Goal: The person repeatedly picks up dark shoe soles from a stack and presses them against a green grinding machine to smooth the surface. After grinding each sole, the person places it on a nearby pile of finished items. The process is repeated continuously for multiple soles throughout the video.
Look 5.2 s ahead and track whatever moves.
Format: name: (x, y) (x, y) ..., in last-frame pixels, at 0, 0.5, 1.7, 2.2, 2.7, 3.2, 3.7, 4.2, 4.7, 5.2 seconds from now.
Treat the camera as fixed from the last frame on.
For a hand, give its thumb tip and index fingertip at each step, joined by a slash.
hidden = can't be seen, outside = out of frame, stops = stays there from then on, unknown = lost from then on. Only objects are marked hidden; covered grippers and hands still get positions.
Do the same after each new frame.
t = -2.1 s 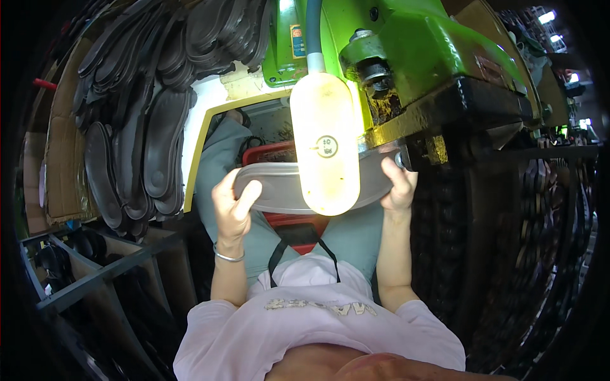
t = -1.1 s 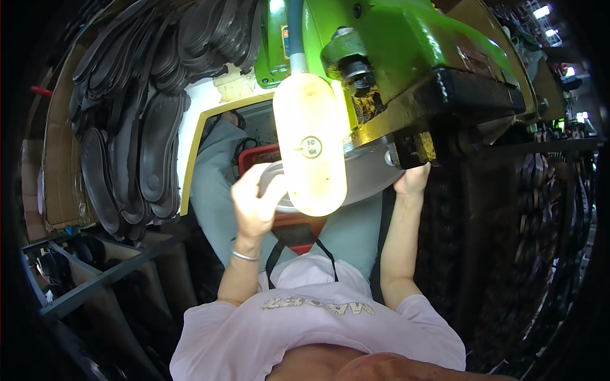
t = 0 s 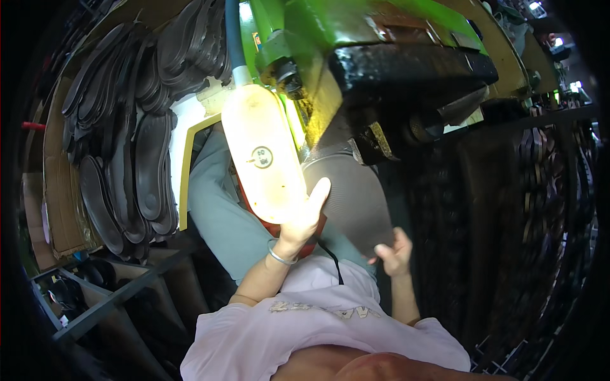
dark shoe sole: (355, 202) (331, 181) (352, 176) (306, 205) (421, 125) (412, 44) hidden hidden hidden hidden
dark shoe sole: (151, 166) (151, 166) (151, 166) (151, 166) (151, 166) (151, 166) (273, 217) (346, 197) (355, 178) (299, 198)
left hand: (317, 182)/(313, 169) (278, 191)/(269, 173) (310, 171)/(303, 157) (276, 230)/(269, 230) (202, 207)/(181, 193) (166, 198)/(152, 191) (251, 249)/(236, 238) (335, 170)/(330, 165) (308, 182)/(304, 166) (248, 219)/(244, 208)
right hand: (377, 245)/(378, 232) (393, 155)/(389, 140) (426, 136)/(423, 136) (323, 168)/(343, 154) (456, 136)/(462, 119) (408, 86)/(421, 78) (329, 199)/(317, 178) (333, 246)/(332, 221) (408, 175)/(410, 161) (352, 170)/(367, 140)

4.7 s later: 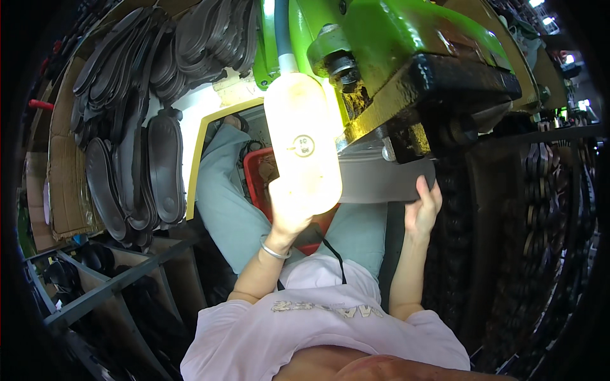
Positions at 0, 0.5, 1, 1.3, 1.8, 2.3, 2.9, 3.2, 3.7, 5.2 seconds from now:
dark shoe sole: (370, 179) (312, 196) (369, 173) (330, 186) (323, 211) (353, 207) (354, 177) (305, 190) (362, 169) (334, 181)
left hand: (322, 181)/(318, 164) (258, 214)/(255, 202) (324, 180)/(322, 165) (273, 192)/(275, 182) (317, 226)/(316, 207) (323, 188)/(321, 178) (304, 177)/(299, 159) (245, 190)/(241, 173) (330, 176)/(323, 166) (304, 167)/(291, 149)
right hand: (418, 180)/(421, 166) (366, 172)/(382, 143) (435, 155)/(437, 143) (399, 164)/(405, 150) (335, 171)/(345, 150) (375, 254)/(380, 241) (422, 135)/(418, 124) (373, 153)/(375, 136) (430, 120)/(429, 110) (391, 157)/(390, 144)

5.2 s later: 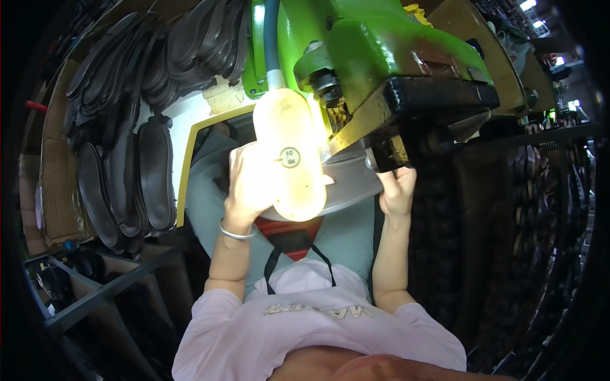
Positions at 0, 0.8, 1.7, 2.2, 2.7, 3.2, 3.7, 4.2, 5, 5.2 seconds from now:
dark shoe sole: (322, 188) (321, 189) (305, 215) (353, 188) (364, 172) (280, 200) (457, 113) (447, 78) hidden hidden
dark shoe sole: (155, 174) (155, 174) (155, 174) (155, 174) (155, 174) (155, 174) (155, 174) (153, 169) (340, 210) (340, 203)
left hand: (293, 174)/(280, 157) (302, 179)/(287, 161) (292, 223)/(275, 222) (303, 209)/(300, 199) (319, 182)/(312, 171) (222, 186)/(229, 178) (178, 203)/(162, 188) (174, 207)/(149, 192) (334, 200)/(330, 183) (337, 182)/(335, 173)
right hand: (377, 164)/(377, 152) (376, 159)/(374, 151) (315, 178)/(324, 168) (404, 168)/(407, 157) (437, 136)/(437, 125) (352, 177)/(343, 170) (468, 161)/(474, 148) (437, 101)/(455, 94) (345, 243)/(348, 220) (325, 253)/(326, 228)

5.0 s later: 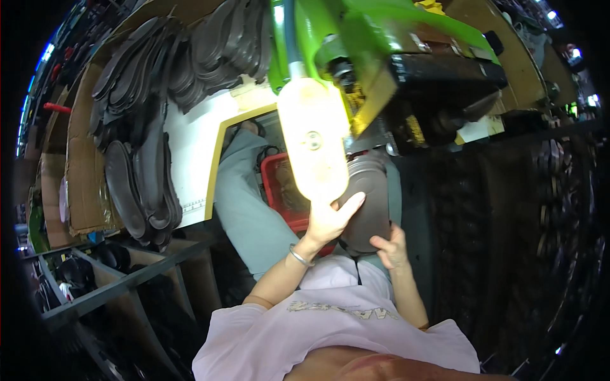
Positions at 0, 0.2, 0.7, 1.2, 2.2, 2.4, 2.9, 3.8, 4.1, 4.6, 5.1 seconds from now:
dark shoe sole: (365, 205) (364, 198) (398, 181) (337, 182) (401, 162) (372, 175) (315, 208) (380, 204) (369, 181) (298, 192) (390, 175)
left hand: (358, 194)/(355, 178) (361, 177)/(360, 167) (350, 180)/(344, 163) (292, 189)/(286, 170) (367, 172)/(366, 160) (328, 180)/(323, 164) (265, 226)/(265, 215) (340, 186)/(334, 171) (317, 186)/(308, 164) (255, 204)/(246, 201) (350, 172)/(342, 162)
right hand: (370, 239)/(373, 216) (350, 249)/(351, 224) (446, 184)/(449, 163) (407, 149)/(411, 128) (463, 124)/(468, 111) (432, 132)/(438, 116) (359, 170)/(368, 148) (413, 242)/(412, 232) (431, 166)/(428, 154) (364, 171)/(365, 150) (461, 146)/(454, 142)

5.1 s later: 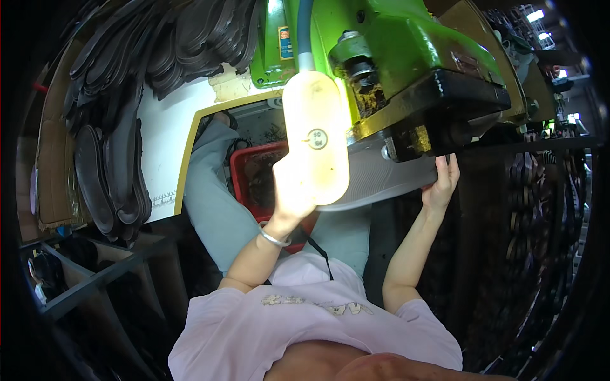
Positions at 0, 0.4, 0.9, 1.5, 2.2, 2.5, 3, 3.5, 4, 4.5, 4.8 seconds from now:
dark shoe sole: (372, 176) (321, 192) (313, 217) (414, 93) hidden hidden hidden hidden hidden hidden hidden
dark shoe sole: (120, 154) (120, 154) (120, 154) (120, 154) (178, 180) (303, 213) (345, 205) (360, 177) (295, 203) (343, 202) (360, 203)
left hand: (331, 171)/(324, 161) (264, 179)/(264, 170) (296, 248)/(292, 240) (139, 190)/(118, 183) (161, 226)/(146, 221) (294, 205)/(290, 190) (329, 179)/(327, 169) (319, 180)/(319, 162) (242, 217)/(237, 204) (336, 170)/(335, 163) (323, 180)/(320, 168)
right hand: (441, 153)/(434, 149) (386, 154)/(380, 146) (328, 166)/(334, 156) (439, 149)/(435, 136) (338, 180)/(341, 146) (329, 237)/(329, 222) (352, 247)/(355, 219) (421, 142)/(426, 126) (344, 168)/(349, 140) (343, 208)/(358, 181) (385, 241)/(385, 233)

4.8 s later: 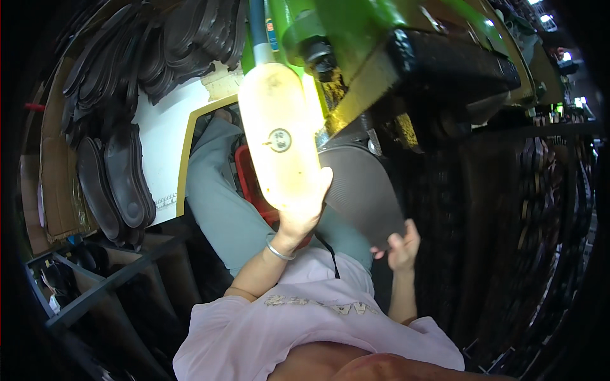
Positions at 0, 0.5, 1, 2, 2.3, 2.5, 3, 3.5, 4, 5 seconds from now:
dark shoe sole: (362, 195) (336, 180) (295, 202) (352, 38) (347, 37) (347, 37) hidden hidden hidden hidden
dark shoe sole: (125, 176) (125, 176) (125, 176) (125, 176) (122, 181) (151, 190) (323, 200) (350, 200) (363, 189) (309, 205)
left hand: (321, 173)/(318, 160) (281, 181)/(273, 162) (259, 225)/(251, 224) (142, 193)/(128, 194) (128, 214)/(123, 222) (139, 227)/(101, 218) (252, 191)/(247, 145) (353, 182)/(352, 168) (329, 173)/(326, 162) (302, 202)/(301, 180)
right hand: (391, 234)/(392, 225) (402, 149)/(397, 137) (330, 159)/(340, 148) (354, 65)/(359, 64) (357, 80)/(364, 74) (373, 43)/(382, 41) (388, 42)/(397, 42) (346, 243)/(344, 224) (392, 223)/(398, 192) (327, 158)/(337, 133)

